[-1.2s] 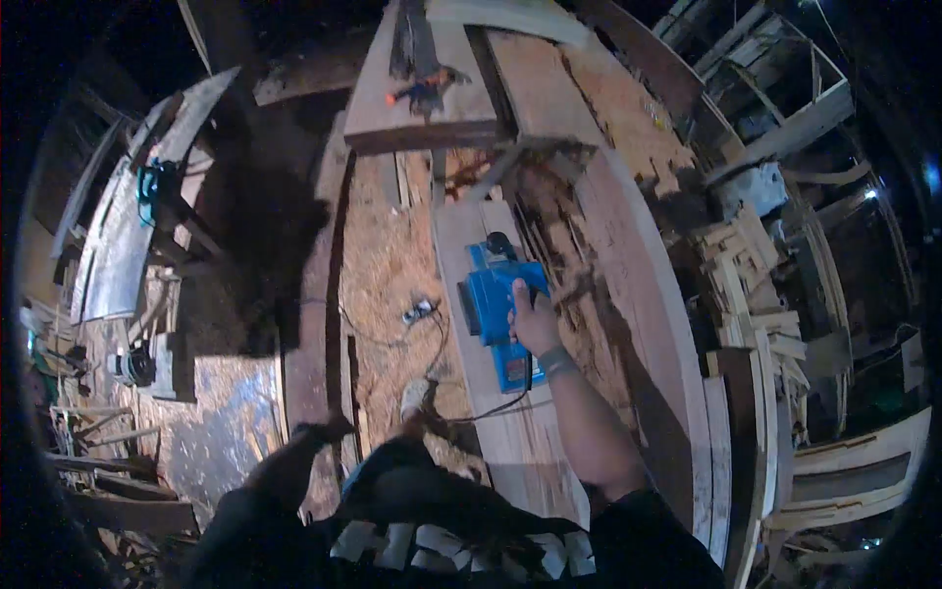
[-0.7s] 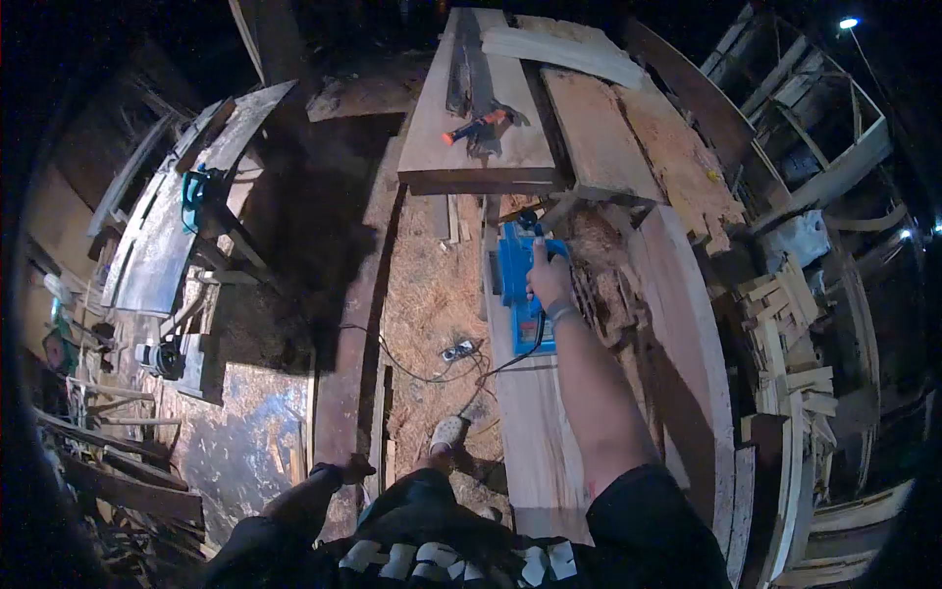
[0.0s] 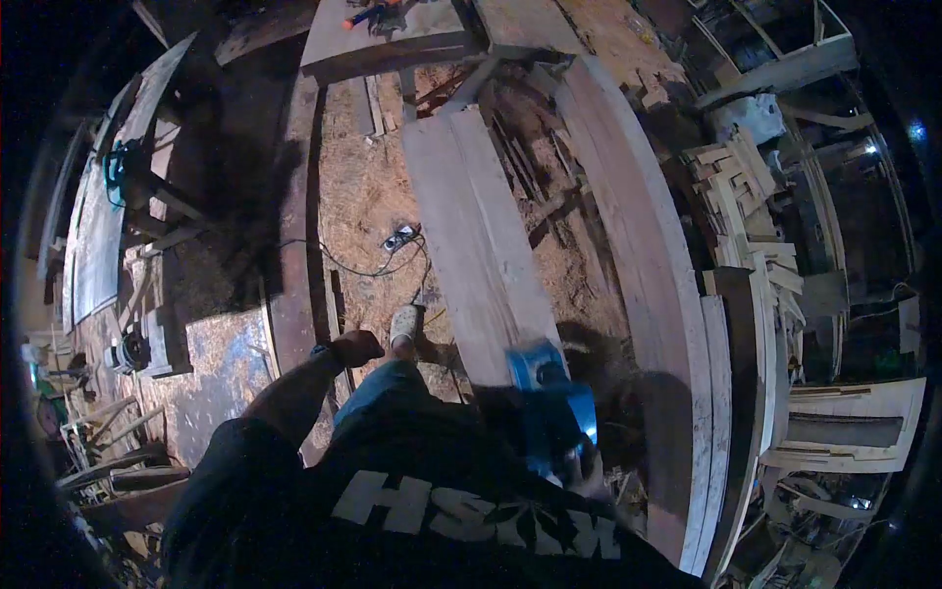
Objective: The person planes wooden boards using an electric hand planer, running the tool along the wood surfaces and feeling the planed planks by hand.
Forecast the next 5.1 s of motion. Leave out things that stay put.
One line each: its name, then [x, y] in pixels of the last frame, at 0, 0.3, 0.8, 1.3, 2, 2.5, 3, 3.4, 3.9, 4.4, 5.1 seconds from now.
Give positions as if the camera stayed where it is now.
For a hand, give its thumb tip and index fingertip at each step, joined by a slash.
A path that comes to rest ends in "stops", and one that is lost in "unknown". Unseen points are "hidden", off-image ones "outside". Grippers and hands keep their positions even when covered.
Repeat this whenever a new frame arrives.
blue electric hand planer: [553, 412] [536, 367] [488, 239] [459, 170] [448, 143] [525, 365] [468, 200] [447, 137] [469, 197] [528, 362] [456, 155]
left hand: [373, 355]/[381, 354] [359, 359]/[366, 357] [350, 360]/[353, 360] [341, 369]/[340, 368] [320, 362]/[324, 359] [369, 365]/[370, 362] [347, 356]/[342, 355] [338, 372]/[340, 372] [364, 298]/[358, 298] [421, 272]/[436, 285] [350, 371]/[345, 371]
right hand: [565, 446]/[569, 428] [556, 392]/[552, 388] [493, 221]/[499, 237] [460, 138]/[467, 163] [450, 106]/[453, 127] [545, 390]/[540, 383] [473, 168]/[478, 192] [445, 94]/[453, 122] [472, 176]/[475, 198] [545, 389]/[548, 377] [456, 117]/[464, 146]

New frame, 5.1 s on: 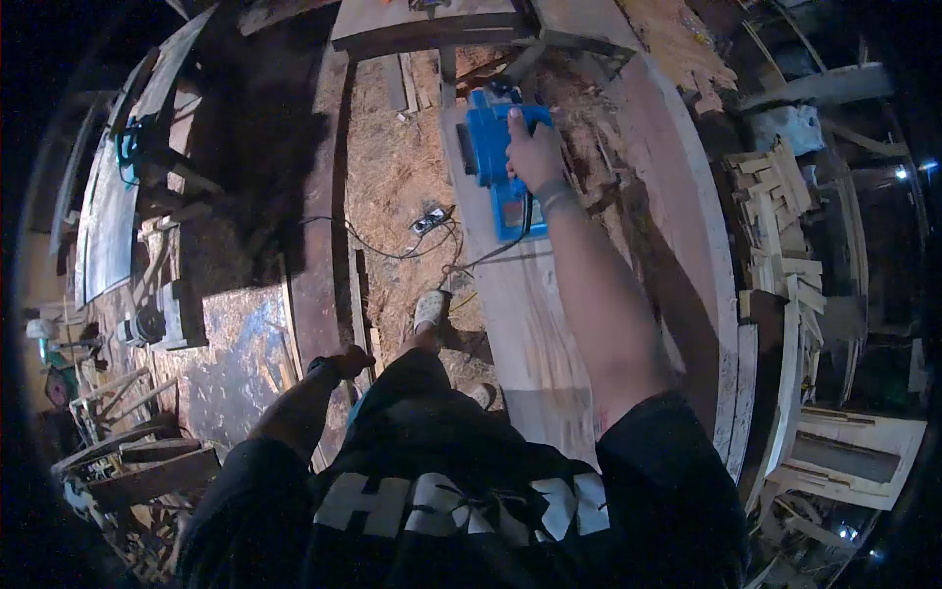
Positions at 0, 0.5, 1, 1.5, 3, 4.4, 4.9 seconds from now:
blue electric hand planer: [508, 155] [494, 111] [578, 378] [540, 454] [556, 412] [499, 103] [499, 100]
left hand: [374, 364]/[368, 363] [377, 346]/[371, 344] [533, 288]/[546, 270] [561, 422]/[578, 418] [428, 290]/[426, 256] [365, 313]/[377, 303] [417, 197]/[419, 189]
right hand: [511, 113]/[517, 144] [495, 78]/[504, 97] [590, 405]/[599, 386] [529, 475]/[544, 470] [557, 442]/[565, 428] [499, 63]/[515, 82] [507, 66]/[530, 77]

